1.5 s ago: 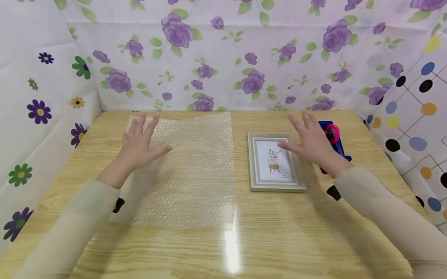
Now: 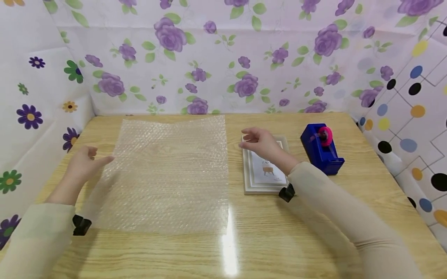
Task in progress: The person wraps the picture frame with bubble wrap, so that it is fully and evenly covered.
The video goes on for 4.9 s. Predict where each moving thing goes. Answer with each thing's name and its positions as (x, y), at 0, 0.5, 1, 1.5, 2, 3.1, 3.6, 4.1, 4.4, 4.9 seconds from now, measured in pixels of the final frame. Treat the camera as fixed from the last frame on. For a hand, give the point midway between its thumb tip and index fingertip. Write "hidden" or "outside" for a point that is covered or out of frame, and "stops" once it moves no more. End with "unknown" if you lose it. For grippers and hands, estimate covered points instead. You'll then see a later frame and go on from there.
clear bubble wrap sheet: (169, 169) (169, 169) (169, 169) (170, 169) (174, 171) (183, 169) (186, 169) stops
left hand: (105, 151) (108, 162) (110, 167) (111, 165) (115, 160) (108, 164) (107, 176) (110, 177) (112, 169) (109, 168)
right hand: (238, 137) (229, 146) (224, 151) (223, 151) (220, 155) (234, 158) (236, 160) (240, 153) (245, 145) (250, 152)

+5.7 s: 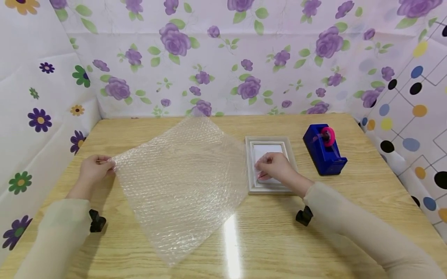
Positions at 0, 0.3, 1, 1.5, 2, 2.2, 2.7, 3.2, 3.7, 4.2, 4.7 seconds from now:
picture frame with plant print: (271, 164) (271, 164) (271, 164) (271, 164) (271, 164) (271, 164) (271, 163) (273, 161) (275, 162) (278, 158) (286, 149)
right hand: (253, 166) (257, 165) (280, 157) (287, 161) (289, 166) (289, 166) (289, 166) (287, 161) (289, 159) (295, 154) (303, 145)

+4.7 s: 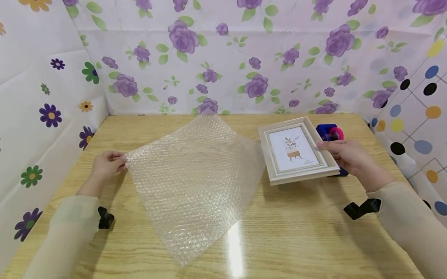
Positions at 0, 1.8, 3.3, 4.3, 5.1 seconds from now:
clear bubble wrap sheet: (199, 171) (226, 169) (238, 168) stops
picture frame with plant print: (293, 149) (279, 130) (246, 152) (242, 160) (240, 161)
left hand: (127, 157) (149, 160) (162, 163) stops
right hand: (311, 146) (302, 128) (265, 152) (258, 158) (257, 159)

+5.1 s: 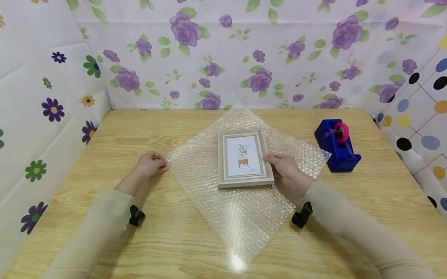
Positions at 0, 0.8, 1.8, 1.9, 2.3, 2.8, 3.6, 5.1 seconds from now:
left hand: (166, 160) (166, 159) (181, 156) (187, 159) (205, 184) (208, 200) (210, 202) (202, 183)
right hand: (260, 155) (262, 161) (266, 169) (267, 173) (270, 190) (275, 210) (273, 208) (272, 175)

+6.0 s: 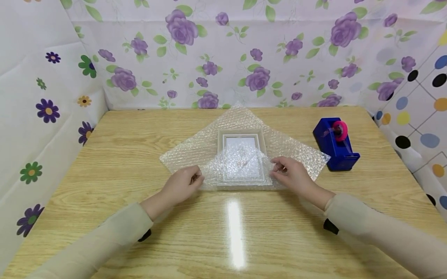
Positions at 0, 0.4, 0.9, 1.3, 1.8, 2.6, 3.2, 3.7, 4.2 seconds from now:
left hand: (201, 179) (201, 180) (201, 179) (215, 172) (227, 190) (223, 195) stops
right hand: (268, 168) (267, 166) (260, 178) (260, 178) (262, 179) (254, 180) (249, 134) (248, 122) (250, 118)

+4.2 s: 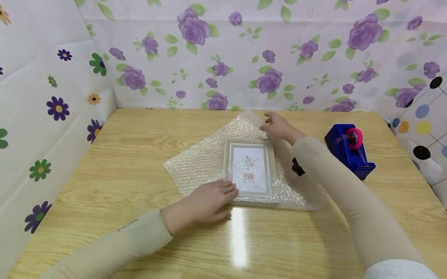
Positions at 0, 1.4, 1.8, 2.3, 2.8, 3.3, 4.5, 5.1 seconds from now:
left hand: (232, 200) (226, 197) (226, 195) (227, 194) (229, 194) (229, 194) (216, 174) (174, 154)
right hand: (259, 121) (255, 134) (255, 142) (254, 149) (253, 153) (251, 162) (248, 173) unknown

